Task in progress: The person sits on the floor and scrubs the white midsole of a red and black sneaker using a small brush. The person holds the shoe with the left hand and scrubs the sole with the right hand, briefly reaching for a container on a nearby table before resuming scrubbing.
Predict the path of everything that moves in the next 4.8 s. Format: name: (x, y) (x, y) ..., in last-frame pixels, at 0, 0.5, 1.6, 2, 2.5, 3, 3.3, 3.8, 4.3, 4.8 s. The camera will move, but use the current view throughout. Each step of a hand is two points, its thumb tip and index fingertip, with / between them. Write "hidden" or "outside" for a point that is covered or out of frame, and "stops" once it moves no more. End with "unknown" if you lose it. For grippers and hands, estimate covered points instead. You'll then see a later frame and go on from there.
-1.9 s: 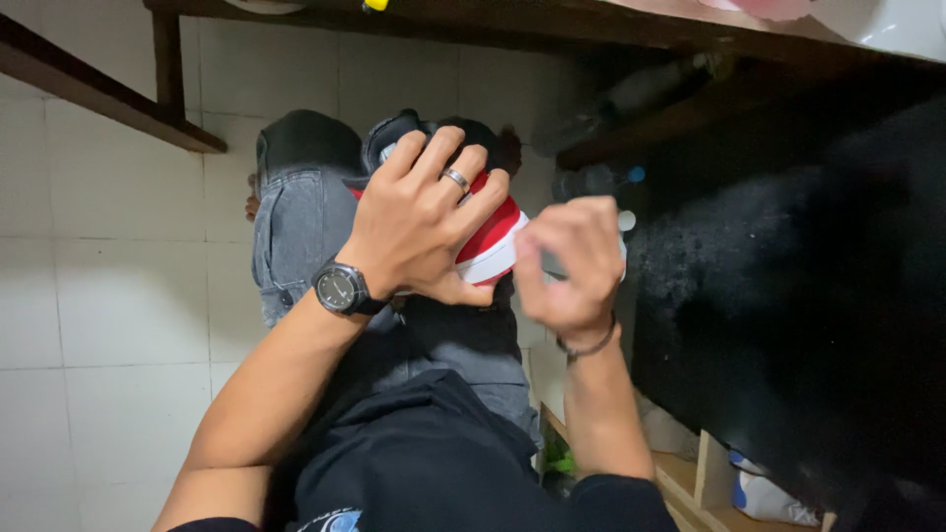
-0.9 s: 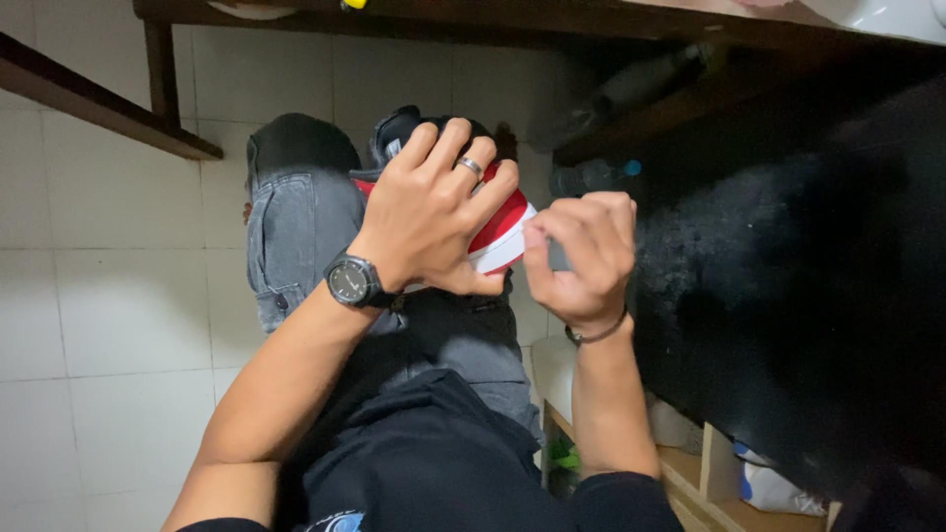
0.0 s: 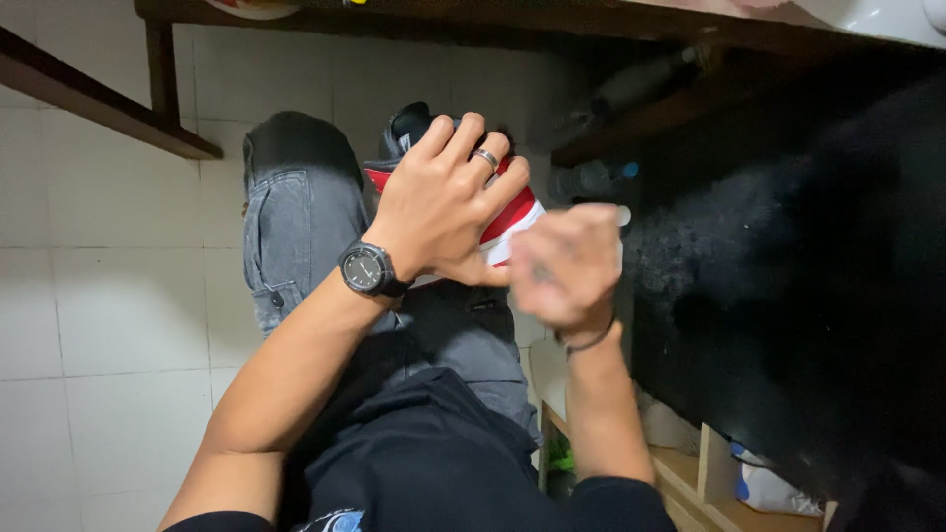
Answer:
red, black and white sneaker: (455, 204) (456, 205) (455, 202) (458, 202) (445, 228) (448, 235) (437, 234) stops
small white cleaning pad: (521, 230) (544, 210) (535, 234) (548, 211) (558, 218) (538, 222) (524, 222) (525, 223) (512, 231) hidden
left hand: (536, 254)/(506, 168) (509, 259)/(500, 167) (516, 258)/(501, 163) (514, 258)/(503, 164) (530, 280)/(495, 179) (495, 184)/(457, 154) (472, 161)/(448, 155) (477, 172)/(450, 163) stops
right hand: (523, 240)/(519, 240) (550, 213)/(551, 212) (542, 234)/(538, 231) (553, 223)/(551, 216) (577, 217)/(566, 212) (547, 217)/(546, 214) (525, 223)/(521, 224) (527, 223)/(522, 227) (513, 231)/(511, 232) (504, 236)/(501, 240)

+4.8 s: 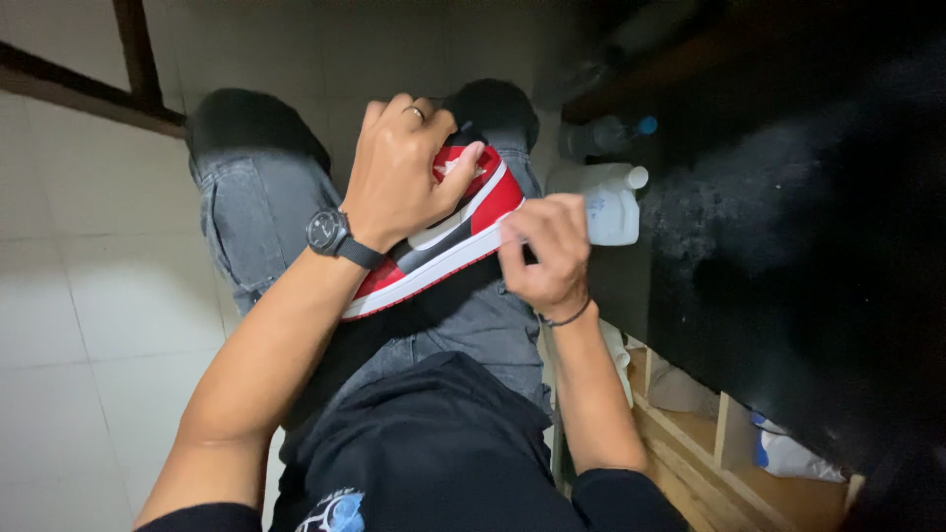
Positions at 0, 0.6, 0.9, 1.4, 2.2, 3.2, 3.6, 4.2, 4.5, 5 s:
small white cleaning pad: hidden hidden hidden (507, 217) (464, 249) (530, 211) (497, 230) hidden hidden hidden
left hand: (477, 147)/(444, 148) (476, 146)/(440, 145) (475, 144)/(440, 143) (474, 143)/(437, 145) (474, 142)/(450, 139) (468, 139)/(447, 133) (468, 142)/(444, 132) (467, 142)/(435, 135) (468, 143)/(437, 134) (461, 142)/(427, 135)
right hand: (508, 223)/(505, 227) (485, 240)/(481, 247) (501, 234)/(495, 242) (509, 221)/(512, 220) (464, 251)/(467, 255) (535, 215)/(527, 214) (495, 230)/(494, 239) (476, 277)/(480, 285) (485, 256)/(475, 255) (486, 241)/(481, 244)

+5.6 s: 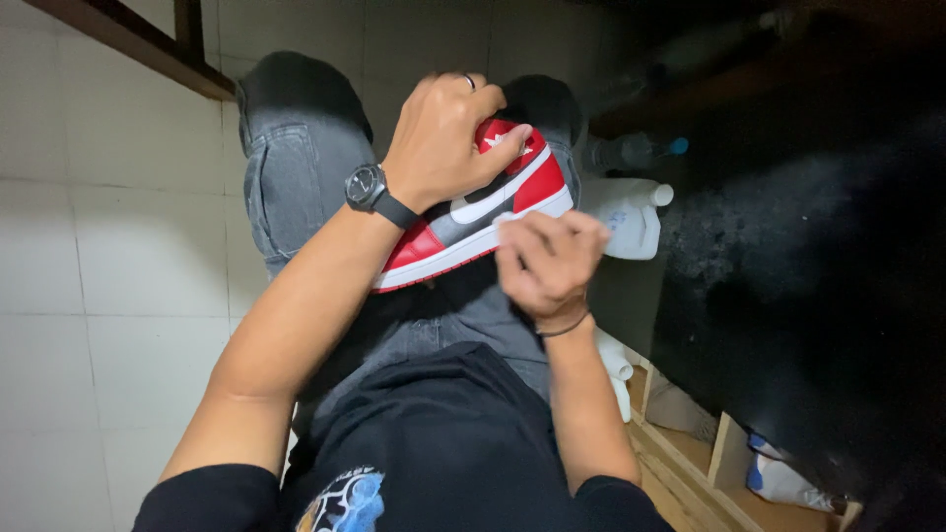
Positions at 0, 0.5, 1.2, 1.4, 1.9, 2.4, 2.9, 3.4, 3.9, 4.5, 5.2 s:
red, black and white sneaker: (476, 201) (473, 201) (472, 198) (470, 198) (468, 194) (464, 191) (463, 188) (456, 181) (454, 180) (454, 178) (450, 174)
small white cleaning pad: (504, 220) (488, 228) (466, 238) hidden hidden hidden hidden (529, 188) (533, 183) hidden hidden
left hand: (523, 131)/(486, 123) (521, 128)/(480, 125) (518, 126)/(473, 126) (519, 126)/(478, 123) (514, 123)/(466, 122) (513, 120)/(470, 119) (505, 114)/(464, 115) (491, 104)/(441, 116) (488, 103)/(444, 116) stops
right hand: (526, 222)/(513, 228) (515, 232)/(501, 239) (472, 247)/(472, 250) (470, 248)/(464, 254) (482, 237)/(478, 247) (472, 245)/(464, 252) (453, 265)/(453, 258) (535, 194)/(529, 198) (540, 188)/(533, 184) (529, 187)/(522, 192) (458, 227)/(451, 235)

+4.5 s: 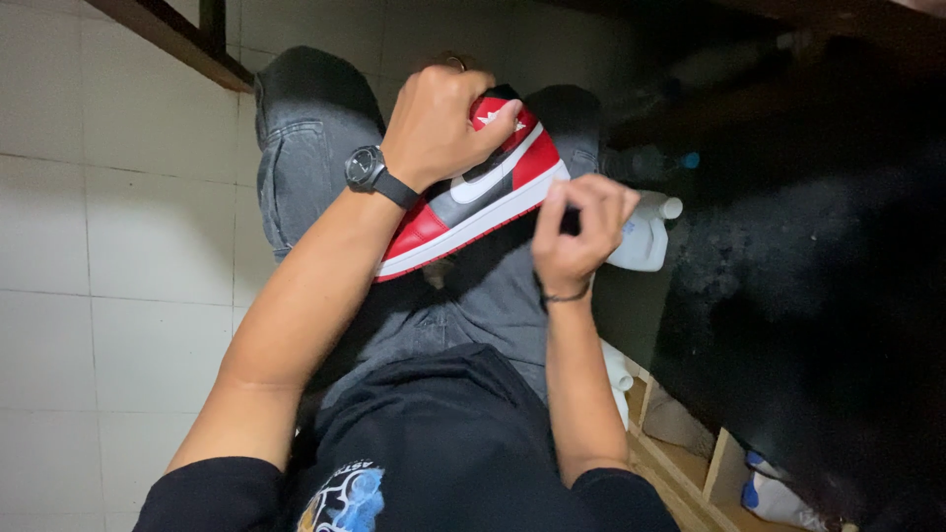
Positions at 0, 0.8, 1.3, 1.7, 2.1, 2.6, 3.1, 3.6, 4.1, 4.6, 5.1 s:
red, black and white sneaker: (475, 179) (470, 175) (473, 174) (473, 174) (473, 175) (471, 174) (470, 173) (472, 171) (469, 171) (454, 173) (430, 151)
small white cleaning pad: hidden hidden (439, 236) (458, 226) (477, 217) (407, 262) (472, 224) (398, 263) (499, 215) (596, 169) (522, 190)
left hand: (513, 103)/(469, 116) (509, 102)/(464, 115) (510, 100)/(466, 112) (509, 98)/(468, 109) (512, 99)/(468, 110) (510, 101)/(465, 112) (508, 100)/(467, 108) (510, 99)/(476, 106) (503, 97)/(466, 107) (451, 207)/(450, 102) (377, 250)/(386, 211)
right hand: (550, 193)/(543, 196) (478, 228)/(469, 236) (449, 246)/(450, 243) (481, 215)/(482, 224) (485, 218)/(482, 221) (409, 273)/(408, 262) (477, 224)/(476, 228) (402, 281)/(399, 267) (507, 210)/(501, 216) (604, 173)/(603, 175) (530, 194)/(527, 190)

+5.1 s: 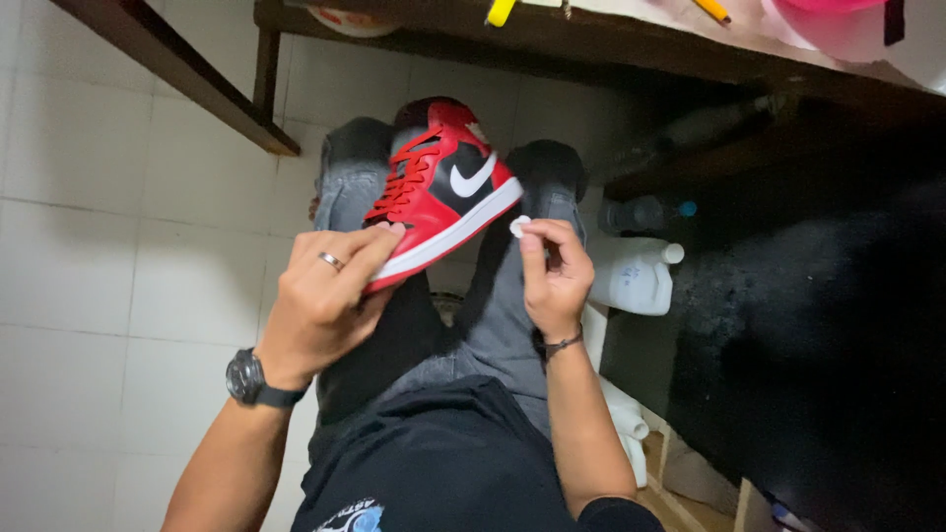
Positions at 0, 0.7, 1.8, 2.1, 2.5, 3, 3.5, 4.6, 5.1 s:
small white cleaning pad: (520, 226) (485, 221) (479, 238) (477, 238) (453, 267) (463, 265) (475, 251) (448, 286) (457, 281)
left hand: (393, 278)/(401, 241) (408, 277)/(399, 247) (431, 282)/(413, 254) (429, 282)/(411, 255) (428, 280)/(412, 256) (440, 283)/(417, 259) (441, 282)/(418, 258) (445, 281)/(426, 258) (458, 279)/(434, 256)
right hand: (527, 230)/(525, 226) (490, 228)/(489, 218) (480, 242)/(479, 244) (476, 244)/(475, 244) (454, 270)/(456, 268) (465, 266)/(464, 266) (479, 253)/(476, 251) (452, 290)/(454, 284) (460, 288)/(461, 284)

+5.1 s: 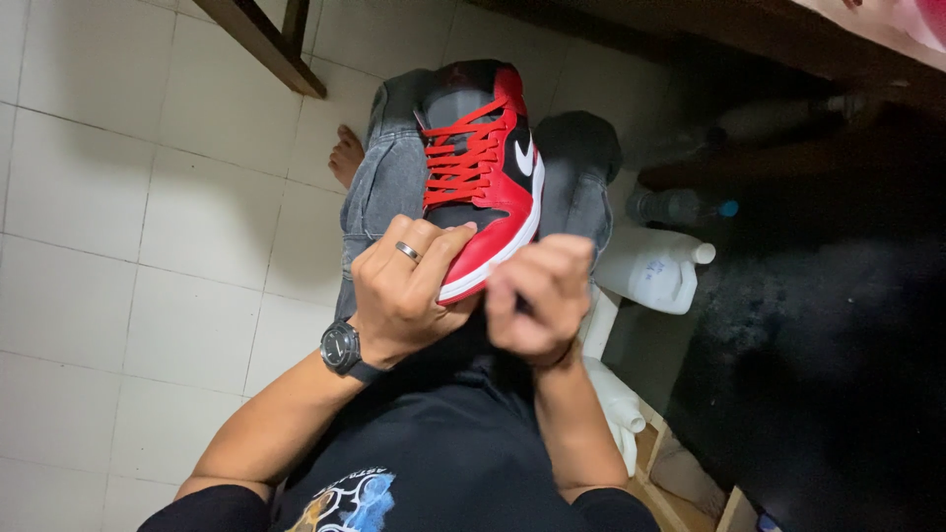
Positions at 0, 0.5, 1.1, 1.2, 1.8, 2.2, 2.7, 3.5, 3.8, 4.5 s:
red, black and white sneaker: (476, 180) (475, 181) (475, 179) (474, 181) (477, 180) (476, 178) (490, 175) (528, 182) (530, 182) (538, 182)
small white cleaning pad: (491, 266) (503, 262) (497, 265) (503, 260) (536, 230) (542, 205) (530, 246) (593, 265) (604, 273) (600, 276)
left hand: (493, 264)/(471, 236) (486, 264)/(472, 233) (489, 258)/(478, 232) (488, 258)/(479, 232) (492, 255)/(471, 230) (483, 255)/(467, 224) (490, 266)/(486, 243) (583, 287)/(592, 237) (589, 285)/(601, 236) (594, 283)/(608, 234)
right hand: (494, 275)/(495, 270) (505, 269)/(506, 262) (502, 272)/(500, 264) (492, 281)/(491, 275) (531, 244)/(528, 242) (548, 207)/(539, 210) (530, 247)/(530, 252) (602, 270)/(595, 264) (603, 280)/(597, 270) (607, 287)/(600, 273)

